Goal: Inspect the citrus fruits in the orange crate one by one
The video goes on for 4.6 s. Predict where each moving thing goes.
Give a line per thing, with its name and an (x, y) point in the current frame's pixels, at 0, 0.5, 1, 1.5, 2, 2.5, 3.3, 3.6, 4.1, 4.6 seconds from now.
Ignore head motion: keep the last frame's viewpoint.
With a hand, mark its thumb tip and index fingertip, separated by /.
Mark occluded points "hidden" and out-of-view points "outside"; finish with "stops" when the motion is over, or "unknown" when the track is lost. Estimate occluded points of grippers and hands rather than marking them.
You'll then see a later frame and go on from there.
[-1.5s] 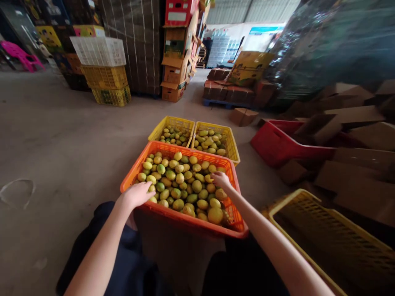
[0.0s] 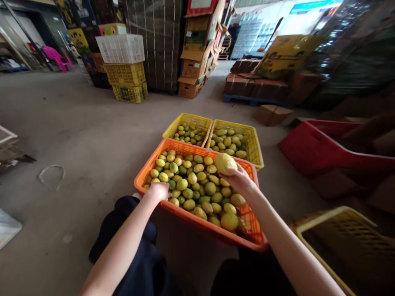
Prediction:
large bumpy yellow citrus fruit: (225, 164) (238, 181) (256, 182) (239, 182) (218, 191) (214, 190) (211, 196) (218, 185) (222, 182) (220, 181)
small yellow-green citrus fruit: hidden hidden (216, 200) (208, 173) (198, 185) (197, 185) (197, 189) (197, 182) (201, 182) (200, 176)
left hand: (172, 193)/(168, 189) (206, 213)/(206, 207) (222, 205)/(219, 197) (217, 182)/(207, 166) (206, 199)/(199, 179) (198, 178)/(198, 180) (199, 181)/(197, 187) (204, 194)/(196, 177) (206, 194)/(200, 174) (194, 177)/(193, 169)
right hand: (224, 167)/(226, 161) (236, 174)/(236, 173) (252, 177)/(249, 174) (234, 181)/(237, 175) (206, 197)/(219, 181) (214, 184)/(213, 179) (211, 182)/(206, 189) (208, 192)/(221, 178) (215, 193)/(226, 174) (223, 188)/(221, 177)

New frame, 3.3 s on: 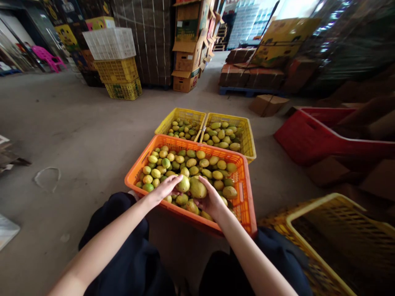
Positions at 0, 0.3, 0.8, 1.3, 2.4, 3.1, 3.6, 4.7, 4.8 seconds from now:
large bumpy yellow citrus fruit: (198, 189) (203, 178) (205, 175) (203, 174) (202, 177) (202, 185) (210, 179) (210, 184) (209, 184)
small yellow-green citrus fruit: (183, 183) (182, 177) (185, 176) (184, 171) (185, 173) (184, 177) (190, 172) (184, 173) (184, 172)
left hand: (184, 175)/(184, 181) (189, 188)/(182, 172) (188, 187)/(184, 168) (177, 171)/(177, 164) (184, 172)/(183, 172) (192, 180)/(188, 175) (183, 165)/(191, 166) (180, 167)/(188, 167) (180, 166)/(187, 167)
right hand: (197, 176)/(194, 183) (192, 185)/(206, 171) (198, 186)/(210, 166) (205, 180)/(205, 170) (207, 177)/(205, 173) (200, 177)/(201, 176) (216, 170)/(212, 168) (213, 172)/(207, 174) (214, 172)/(209, 173)

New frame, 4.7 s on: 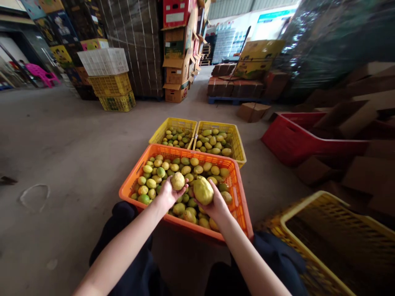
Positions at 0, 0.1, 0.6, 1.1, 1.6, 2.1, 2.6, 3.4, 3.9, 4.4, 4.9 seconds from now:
large bumpy yellow citrus fruit: (203, 191) (203, 190) (203, 190) (202, 189) (202, 189) (203, 187) (203, 186) (211, 182) (206, 179) (211, 182) (205, 185)
small yellow-green citrus fruit: (178, 181) (178, 180) (176, 179) (176, 178) (170, 175) (173, 174) (180, 172) (179, 172) (180, 166) (184, 171) (181, 175)
left hand: (173, 176)/(181, 175) (173, 175)/(180, 175) (173, 173)/(180, 172) (173, 169)/(179, 173) (166, 169)/(176, 172) (167, 169)/(182, 174) (178, 165)/(183, 173) (188, 181)/(177, 165) (178, 167)/(175, 168) (178, 168)/(187, 166) (178, 167)/(188, 169)
right hand: (205, 178)/(200, 181) (206, 178)/(202, 180) (208, 181)/(201, 181) (203, 180)/(200, 181) (205, 181)/(199, 180) (208, 180)/(199, 180) (204, 178)/(203, 179) (201, 186)/(217, 175) (211, 176)/(207, 175) (218, 174)/(210, 174) (211, 175)/(205, 176)

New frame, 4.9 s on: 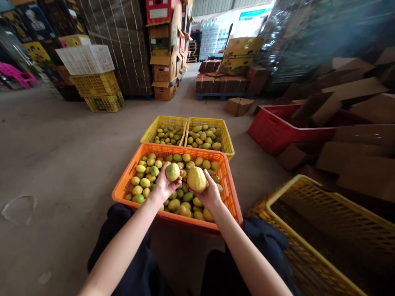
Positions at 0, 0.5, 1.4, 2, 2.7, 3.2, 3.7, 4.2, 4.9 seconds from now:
large bumpy yellow citrus fruit: (197, 179) (199, 181) (191, 179) (197, 169) (199, 156) (195, 158) (203, 151) (200, 150) (197, 156)
small yellow-green citrus fruit: (173, 172) (170, 174) (143, 171) (159, 162) (177, 153) (176, 153) (178, 148) (175, 146) (174, 155)
left hand: (170, 164)/(180, 165) (170, 165)/(173, 168) (141, 164)/(146, 165) unknown
right hand: (201, 169)/(196, 170) (201, 171)/(197, 171) (192, 169)/(189, 170) (198, 160)/(198, 159) (204, 148)/(196, 149) (202, 150)/(193, 150) (193, 154)/(205, 143) (204, 146)/(204, 148) (205, 148)/(195, 149)

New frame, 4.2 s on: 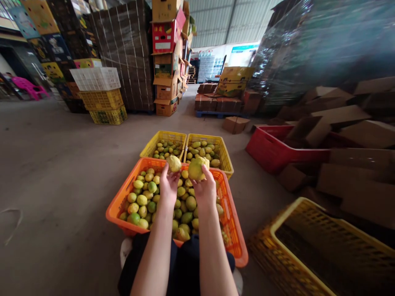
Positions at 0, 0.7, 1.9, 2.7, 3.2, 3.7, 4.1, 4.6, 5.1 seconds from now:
large bumpy yellow citrus fruit: (198, 169) (196, 174) (199, 181) (215, 185) (200, 215) (204, 146) hidden hidden hidden
small yellow-green citrus fruit: (173, 164) (172, 172) (171, 178) (168, 156) hidden hidden hidden hidden hidden
left hand: (168, 163)/(172, 163) (167, 166)/(175, 168) (166, 169)/(171, 171) (156, 153)/(161, 155) (146, 209)/(143, 214) (151, 217)/(151, 221) (150, 216)/(150, 218) (162, 184)/(165, 180) (166, 190)/(170, 181)
right hand: (202, 165)/(202, 167) (203, 167)/(193, 168) (206, 171)/(198, 173) (219, 178)/(213, 176) (199, 201)/(197, 205) (213, 147)/(206, 151) (201, 201)/(199, 204) (201, 220)/(201, 221) (194, 210)/(194, 213)

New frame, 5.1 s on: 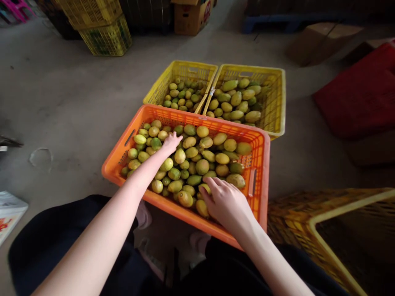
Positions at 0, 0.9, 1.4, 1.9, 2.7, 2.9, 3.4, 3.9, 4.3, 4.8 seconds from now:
large smooth yellow citrus fruit: hidden (247, 181) (247, 186) (226, 183) (215, 164) (204, 168) (207, 161) (205, 155) (209, 145) (207, 137)
small smooth green-yellow citrus fruit: hidden hidden hidden (167, 158) (177, 158) (172, 155) (173, 155) (175, 148) (177, 138) (171, 131)
left hand: (174, 148)/(181, 138) (169, 178)/(170, 177) (171, 181)/(169, 178) (161, 146)/(175, 165) (167, 133)/(182, 150) (162, 130)/(186, 143) (151, 121)/(173, 140) (159, 119)/(175, 135) (166, 124)/(174, 121) (162, 124)/(176, 116)
right hand: (203, 185)/(204, 187) (252, 164)/(245, 167) (249, 168)/(246, 172) (227, 159)/(222, 168) (249, 131)/(214, 146) (236, 128)/(199, 144) (244, 124)/(197, 140) (234, 117)/(196, 137) (233, 115)/(213, 124) (223, 127)/(208, 127)

